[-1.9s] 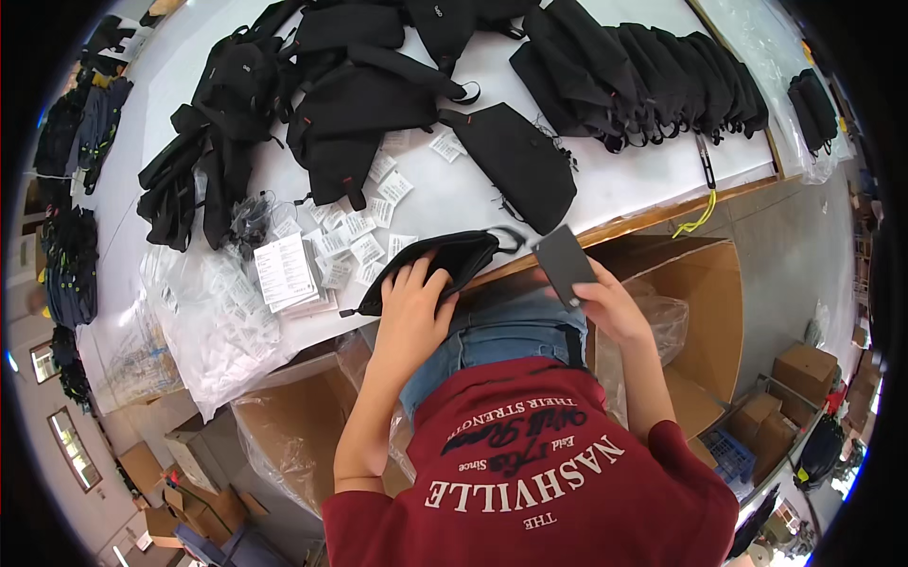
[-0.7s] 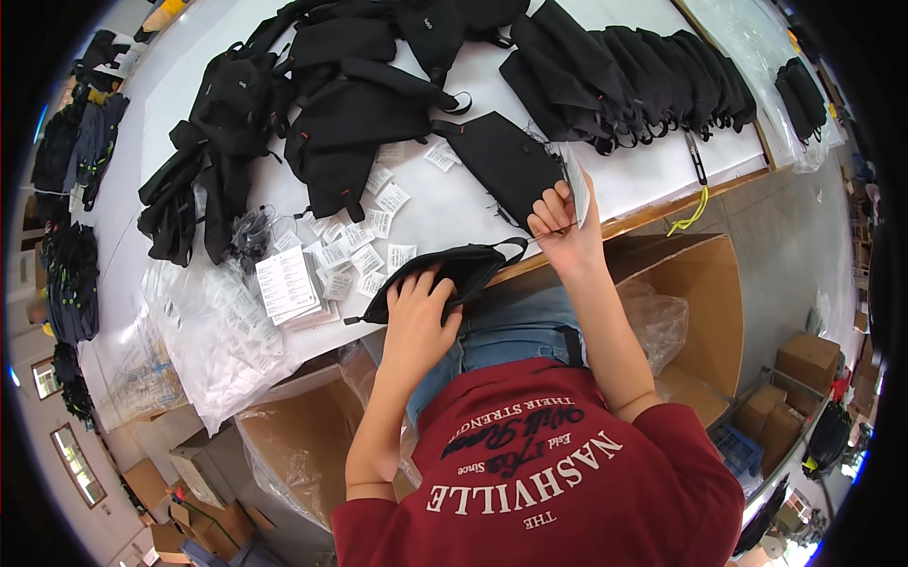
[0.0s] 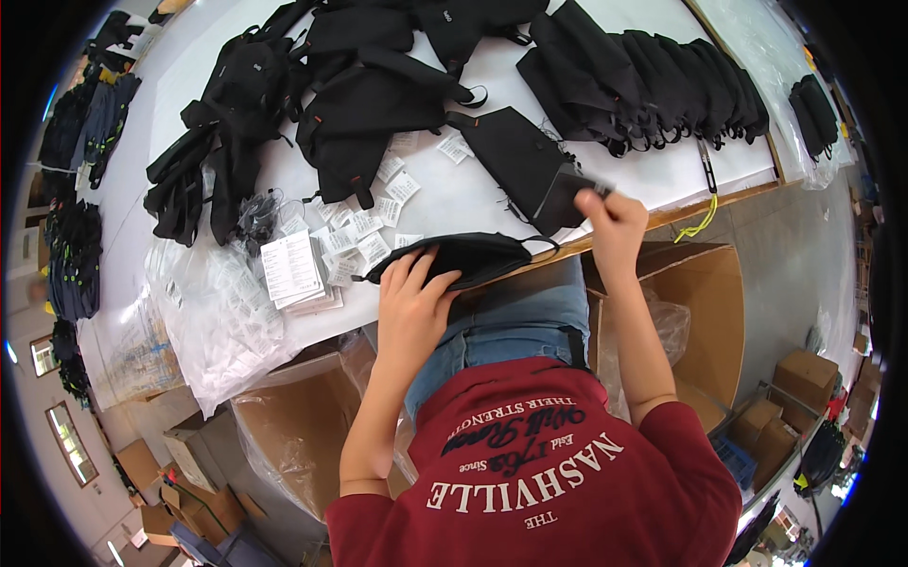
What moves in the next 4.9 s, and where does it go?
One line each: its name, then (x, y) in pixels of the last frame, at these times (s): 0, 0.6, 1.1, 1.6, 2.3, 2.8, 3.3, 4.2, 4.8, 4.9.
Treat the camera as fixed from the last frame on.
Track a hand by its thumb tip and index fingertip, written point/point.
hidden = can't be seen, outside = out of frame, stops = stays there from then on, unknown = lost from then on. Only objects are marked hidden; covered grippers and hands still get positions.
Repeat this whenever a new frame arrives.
black zip pouch: (461, 258) (463, 242) (464, 245) (469, 244) (449, 240) (413, 269) (473, 292) (464, 285) (405, 268) (404, 267)
small white silica gel packet: hidden (407, 273) (407, 273) (362, 299) hidden hidden hidden hidden hidden hidden
left hand: (454, 292)/(454, 271) (488, 270)/(490, 256) (419, 280)/(406, 265) (385, 268)/(372, 267) (442, 283)/(417, 267) (405, 275)/(412, 257) (481, 319)/(473, 268) (463, 294)/(468, 268) (391, 257)/(410, 265) (389, 259)/(408, 264)
right hand: (571, 197)/(569, 203) (506, 267)/(509, 236) (519, 265)/(517, 253) (518, 268)/(513, 255) (502, 263)/(498, 247) (501, 244)/(484, 248) (499, 237)/(471, 205) (502, 249)/(504, 240) (474, 352)/(476, 342) (476, 350)/(478, 341)

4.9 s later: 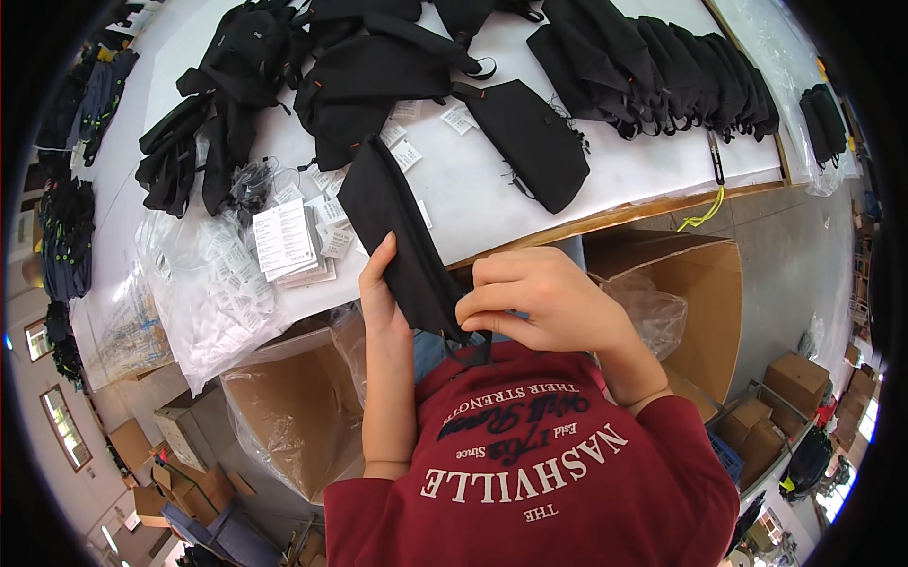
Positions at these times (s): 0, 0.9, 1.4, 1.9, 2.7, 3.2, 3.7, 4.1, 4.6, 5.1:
black zip pouch: (402, 238) (455, 252) (488, 210) (640, 24) (607, 25) stops
black zip pouch: (529, 142) (529, 142) (529, 142) (529, 142) (514, 144) (489, 146) stops
black and white hang tag: hidden hidden hidden (287, 235) (282, 239) (284, 236) (279, 241) (292, 245) (414, 241) (428, 238)
thin black tag string: hidden hidden hidden hidden hidden hidden (584, 135) (587, 175) (587, 171) (499, 219)
left hand: (385, 230)/(405, 236) (393, 262)/(373, 225) (362, 254)/(350, 222) (279, 257)/(244, 261) (283, 257)/(252, 258) (282, 256)/(251, 252) (273, 263)/(250, 256) (287, 264)/(260, 253) (452, 261)/(389, 220) (445, 254)/(428, 230)
right hand: (475, 327)/(477, 317) (517, 257)/(504, 206) (574, 214)/(566, 177) (660, 65)/(666, 42) (544, 170)/(563, 185) (545, 124)/(551, 124) (596, 118)/(596, 119) (613, 178)/(620, 161) (567, 204)/(565, 203) (512, 221)/(508, 210)

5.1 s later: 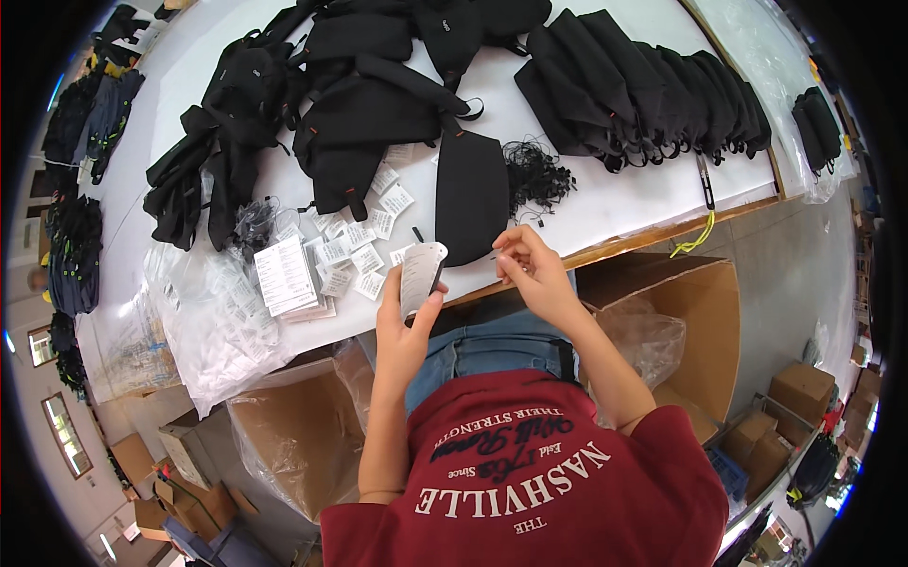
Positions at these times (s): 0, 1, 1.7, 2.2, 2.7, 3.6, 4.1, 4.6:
black zip pouch: (343, 179) (343, 179) (343, 179) (349, 176) (368, 190) (415, 241) stops
black zip pouch: (373, 115) (373, 115) (373, 115) (373, 115) (376, 130) (403, 161) (400, 169) (400, 169)
black and white hang tag: (421, 278) (456, 311) (480, 338) (466, 304) (455, 284) hidden hidden (464, 303)
thin black tag string: (490, 258) (480, 281) (466, 301) (466, 282) hidden hidden hidden (471, 282)
left hand: (437, 295)/(421, 270) (464, 306)/(463, 290) (453, 301)/(457, 303) (377, 212)/(364, 213) (398, 237)/(388, 237) (435, 299)/(439, 287) (430, 299)/(429, 295) (440, 308)/(436, 303)
right hand: (502, 260)/(498, 249) (485, 284)/(485, 259) (475, 317)/(481, 317) (477, 302)/(477, 303) (467, 278)/(469, 281) (454, 304)/(452, 303) (459, 303)/(453, 292) (494, 280)/(490, 269)

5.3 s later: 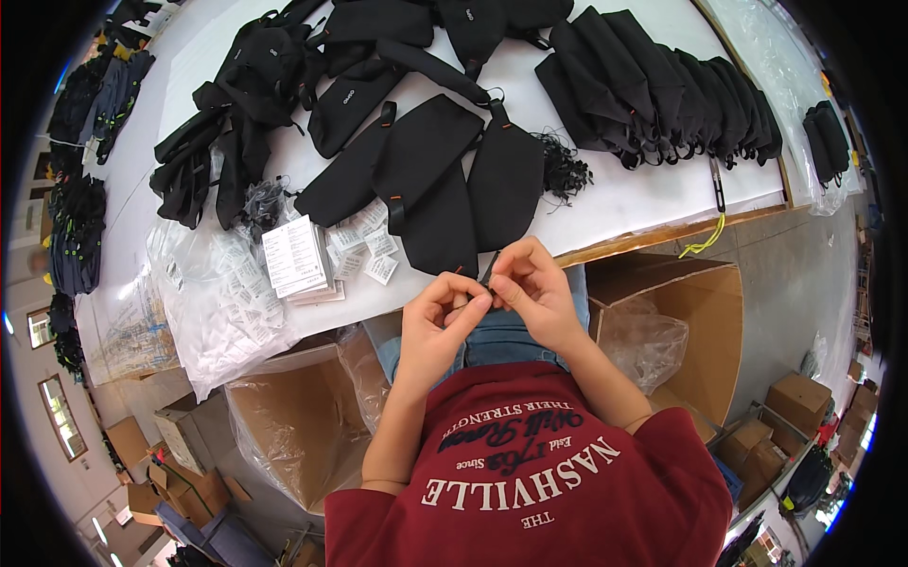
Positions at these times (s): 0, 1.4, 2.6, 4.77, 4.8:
black zip pouch: (438, 230) (440, 246) (487, 305) (460, 377) (460, 377)
black and white hang tag: (488, 274) (508, 310) hidden (586, 262) (600, 229)
thin black tag string: (485, 289) hidden hidden (552, 256) (552, 256)
left hand: (484, 299)/(483, 297) (512, 370)/(511, 363) (450, 326)/(467, 310) (425, 400)/(416, 388) (428, 402)/(419, 390)
right hand: (493, 283)/(499, 270) (472, 238)/(470, 260) (523, 318)/(539, 314) (635, 273)/(580, 257) (633, 255)/(583, 243)

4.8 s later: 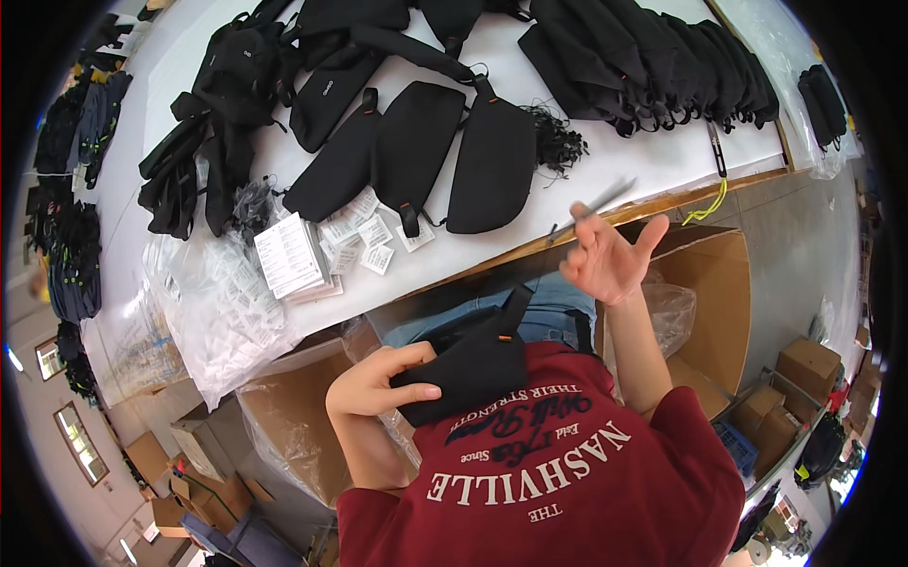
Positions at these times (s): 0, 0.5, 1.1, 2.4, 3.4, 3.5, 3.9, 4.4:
black zip pouch: (465, 366) (483, 371) (483, 328) (421, 280) (476, 294) (477, 289) (456, 273) (406, 261)
black and white hang tag: (602, 201) (541, 161) hidden hidden hidden hidden hidden hidden
thin black tag string: (553, 232) (548, 250) hidden hidden hidden hidden hidden hidden
left hand: (436, 392)/(426, 380) (462, 410)/(447, 394) (482, 371)/(479, 354) (378, 314)/(385, 252) (480, 310)/(473, 256) (482, 309)/(475, 257) (451, 278)/(452, 244) (391, 245)/(403, 248)
right hand: (637, 227)/(585, 217) (552, 154)/(547, 177) (501, 345)/(523, 328) (492, 326)/(495, 307) (489, 227)/(485, 203) (496, 219)/(498, 199) (493, 259)/(497, 245) (481, 345)/(482, 332)

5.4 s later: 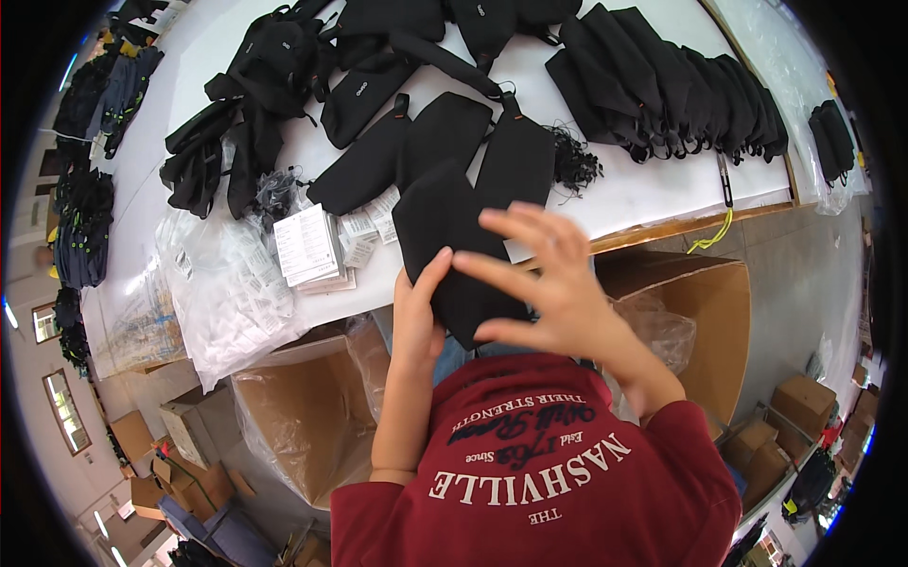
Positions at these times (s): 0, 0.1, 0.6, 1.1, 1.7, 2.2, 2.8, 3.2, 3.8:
black zip pouch: (457, 248) (460, 245) (482, 291) (611, 142) (683, 53) (690, 48) (692, 59) stops
black and white hang tag: hidden hidden hidden hidden (302, 242) (299, 245) (302, 251) (339, 247) (439, 262)
thin black tag string: hidden hidden hidden hidden hidden hidden hidden (626, 100) (565, 178)
left hand: (448, 255)/(452, 235) (432, 252)/(445, 231) (409, 287)/(397, 253) (347, 266)/(336, 244) (311, 255)/(271, 253) (297, 263)/(267, 254) (288, 270)/(279, 262) (362, 256)/(327, 232) (455, 264)/(441, 252)
right hand: (492, 321)/(475, 254) (488, 345)/(460, 282) (535, 300)/(523, 253) (652, 191)/(654, 154) (687, 108)/(690, 71) (679, 113)/(684, 94) (570, 194)/(577, 187) (637, 87)/(643, 85) (564, 187)/(569, 186)

